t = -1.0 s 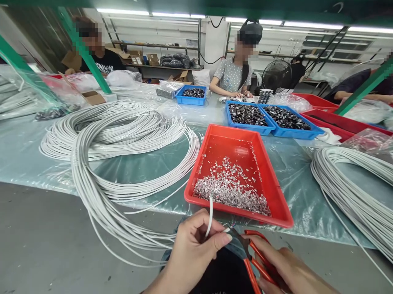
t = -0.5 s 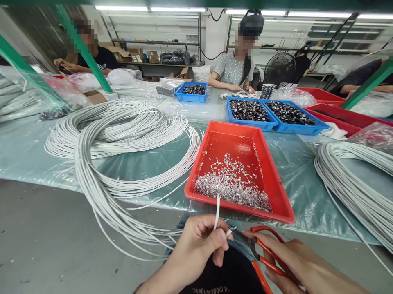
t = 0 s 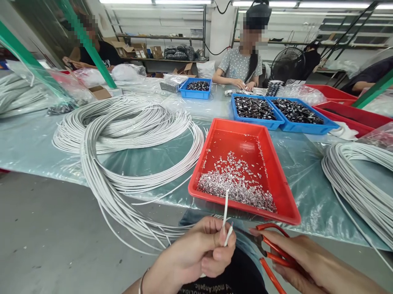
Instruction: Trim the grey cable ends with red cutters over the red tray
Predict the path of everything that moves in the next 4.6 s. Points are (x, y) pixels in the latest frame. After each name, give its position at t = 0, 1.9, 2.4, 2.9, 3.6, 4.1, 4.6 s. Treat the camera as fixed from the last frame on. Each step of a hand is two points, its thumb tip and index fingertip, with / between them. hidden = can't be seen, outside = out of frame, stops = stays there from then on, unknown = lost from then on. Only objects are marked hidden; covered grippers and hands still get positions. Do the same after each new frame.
red-handled cutters: (268, 250) (274, 248) hidden hidden (289, 246) (288, 244) (288, 242)
pair of grey cable ends: (226, 222) (221, 217) (218, 219) (220, 220) (228, 225) (231, 229) (233, 225)
left hand: (234, 235)/(222, 248) (236, 219)/(238, 230) (237, 226)/(235, 236) (234, 224)/(230, 232) (237, 225)/(239, 234) (230, 226)/(239, 233) (244, 229)/(242, 244)
right hand: (275, 258)/(260, 223) (279, 291)/(264, 225) unknown

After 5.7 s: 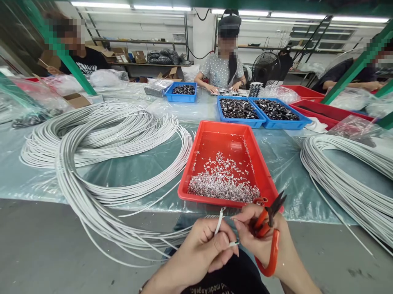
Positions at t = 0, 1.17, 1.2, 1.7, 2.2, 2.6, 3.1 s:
red-handled cutters: (269, 226) (247, 230) (247, 230) (249, 231) (254, 223) (259, 216) (261, 219)
pair of grey cable ends: (221, 229) (217, 211) (217, 212) (219, 212) (218, 227) (229, 219) (227, 214)
left hand: (232, 229)/(233, 247) (223, 210)/(228, 216) (223, 210)/(228, 216) (225, 211)/(223, 215) (221, 223)/(217, 247) (228, 217)/(232, 234) (228, 216)/(231, 223)
right hand: (234, 221)/(236, 225) (254, 263)/(234, 209) (254, 263)/(234, 210) (260, 246)/(235, 216) unknown

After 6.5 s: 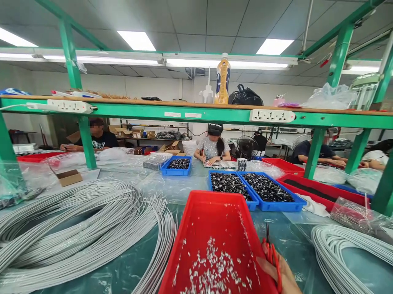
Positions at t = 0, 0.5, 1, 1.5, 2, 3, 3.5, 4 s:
red-handled cutters: (271, 253) (265, 243) (284, 245) (252, 210) (243, 232) (254, 215) (241, 225) (228, 234)
red tray with clippings: (218, 255) (218, 258) (216, 236) stops
bunch of grey cables: (157, 261) (176, 259) (199, 256) (228, 252) (228, 257) (205, 227) (194, 220) (192, 219)
right hand: (257, 250)/(256, 246) (258, 233)/(258, 238) (274, 233)/(267, 232) (241, 213)/(242, 206) (230, 229)/(231, 224) (246, 230)/(243, 206) unknown

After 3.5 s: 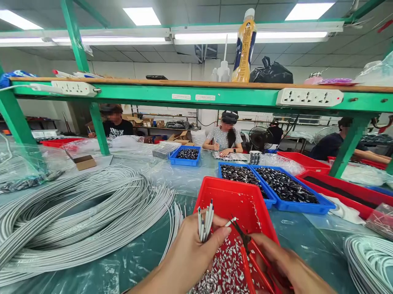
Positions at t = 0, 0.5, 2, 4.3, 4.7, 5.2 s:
red-handled cutters: (271, 241) (251, 250) (286, 259) (272, 250) (278, 244) (276, 246)
bunch of grey cables: (206, 224) (204, 222) (221, 248) (209, 240) (218, 245) (208, 233)
left hand: (227, 226)/(227, 233) (230, 229)/(228, 235) (230, 251)/(233, 262) (233, 237)/(227, 265) (248, 252)/(242, 260) (237, 241)/(226, 251)

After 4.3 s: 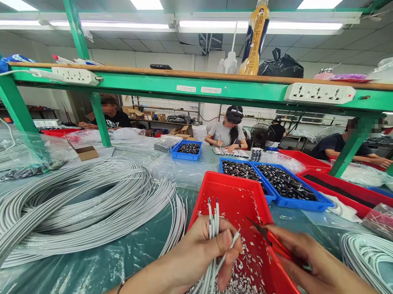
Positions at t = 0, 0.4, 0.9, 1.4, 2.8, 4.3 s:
red-handled cutters: (274, 243) (283, 237) (281, 239) (257, 252) (283, 242) (260, 243)
bunch of grey cables: (214, 230) (223, 235) (213, 224) (208, 219) (205, 217) (205, 217)
left hand: (239, 229)/(232, 255) (253, 244)/(246, 251) (242, 233)/(230, 242) (239, 227)/(233, 234) (234, 225)/(230, 229) (236, 222)/(230, 227)
right hand: (278, 261)/(266, 227) (252, 237)/(255, 255) (267, 259)/(265, 224) outside/(248, 239) (267, 247)/(270, 229) (258, 269)/(252, 222)

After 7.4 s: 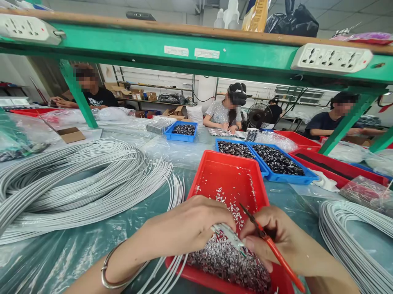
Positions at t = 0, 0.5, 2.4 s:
red-handled cutters: (268, 240) (264, 217) hidden
bunch of grey cables: (225, 232) (221, 216) (198, 194)
left hand: (203, 226)/(237, 240) (215, 212)/(235, 227) (221, 204)/(213, 203)
right hand: (238, 242)/(255, 261) (234, 232)/(246, 237) unknown

